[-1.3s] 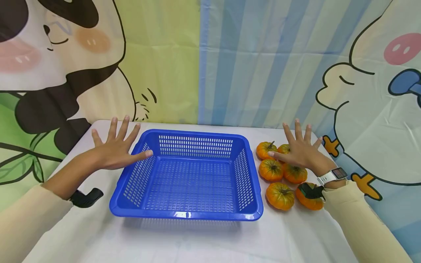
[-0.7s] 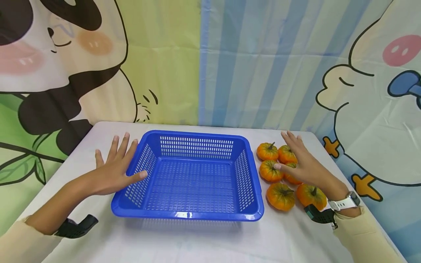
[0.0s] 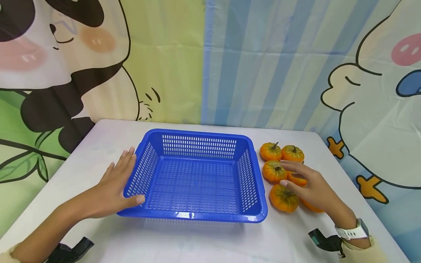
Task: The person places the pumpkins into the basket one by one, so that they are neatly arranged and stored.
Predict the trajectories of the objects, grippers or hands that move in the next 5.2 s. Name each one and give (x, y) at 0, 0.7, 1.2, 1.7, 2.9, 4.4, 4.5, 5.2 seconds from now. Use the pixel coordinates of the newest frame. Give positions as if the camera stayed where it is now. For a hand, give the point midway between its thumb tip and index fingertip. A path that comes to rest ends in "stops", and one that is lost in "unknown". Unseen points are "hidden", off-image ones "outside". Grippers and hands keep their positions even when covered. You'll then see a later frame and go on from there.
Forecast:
small orange pumpkin: (284, 198) (284, 198) (280, 199) (280, 200) (278, 186) (239, 156) (237, 154) (223, 149)
left hand: (138, 175) (137, 183) (138, 185) stops
right hand: (279, 174) (280, 187) (278, 191) (276, 193) (278, 178) (238, 148) (236, 147) (220, 142)

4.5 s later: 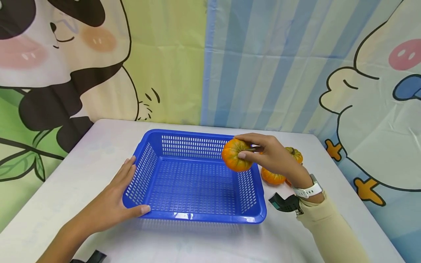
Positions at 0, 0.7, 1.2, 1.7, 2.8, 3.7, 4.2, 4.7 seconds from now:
small orange pumpkin: (237, 155) (223, 150) (211, 151) (199, 162) (166, 186) (155, 197) stops
right hand: (236, 148) (220, 142) (205, 144) (190, 157) (156, 183) (151, 192) stops

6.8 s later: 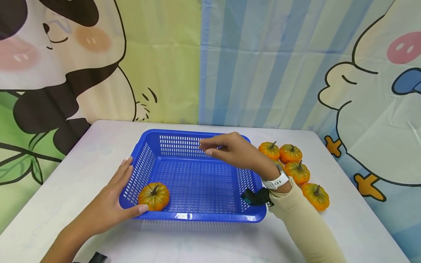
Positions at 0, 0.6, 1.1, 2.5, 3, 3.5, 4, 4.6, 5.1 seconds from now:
right hand: (201, 150) (227, 153) (239, 156) (277, 159) (274, 161) (269, 161) (267, 164) stops

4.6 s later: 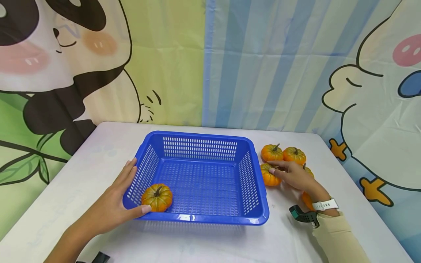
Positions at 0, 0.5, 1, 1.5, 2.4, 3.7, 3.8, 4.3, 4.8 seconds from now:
small orange pumpkin: (270, 175) (270, 176) (270, 171) (272, 164) (272, 158) (257, 166) (255, 168) (248, 171) (240, 169)
right hand: (268, 168) (267, 168) (269, 164) (272, 157) (275, 150) (260, 158) (258, 160) (249, 162) (239, 160)

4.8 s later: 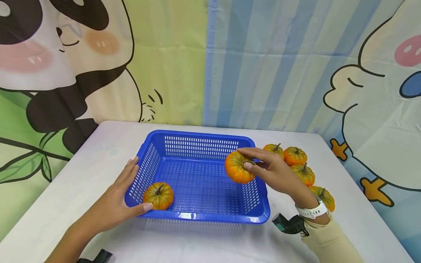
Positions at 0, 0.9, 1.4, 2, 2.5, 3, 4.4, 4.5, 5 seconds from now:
small orange pumpkin: (241, 167) (231, 168) (221, 164) (207, 168) (200, 177) (199, 187) (190, 199) stops
right hand: (240, 159) (230, 160) (220, 157) (202, 162) (194, 172) (194, 181) (198, 182) (198, 180) (201, 171)

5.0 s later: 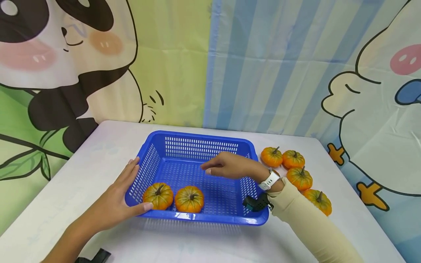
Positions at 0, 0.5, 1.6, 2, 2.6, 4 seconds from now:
small orange pumpkin: (272, 157) (272, 157) (272, 157) (272, 157) (271, 157) (262, 164)
right hand: (201, 172) (218, 153) (260, 144) (269, 139) (274, 143) (260, 154)

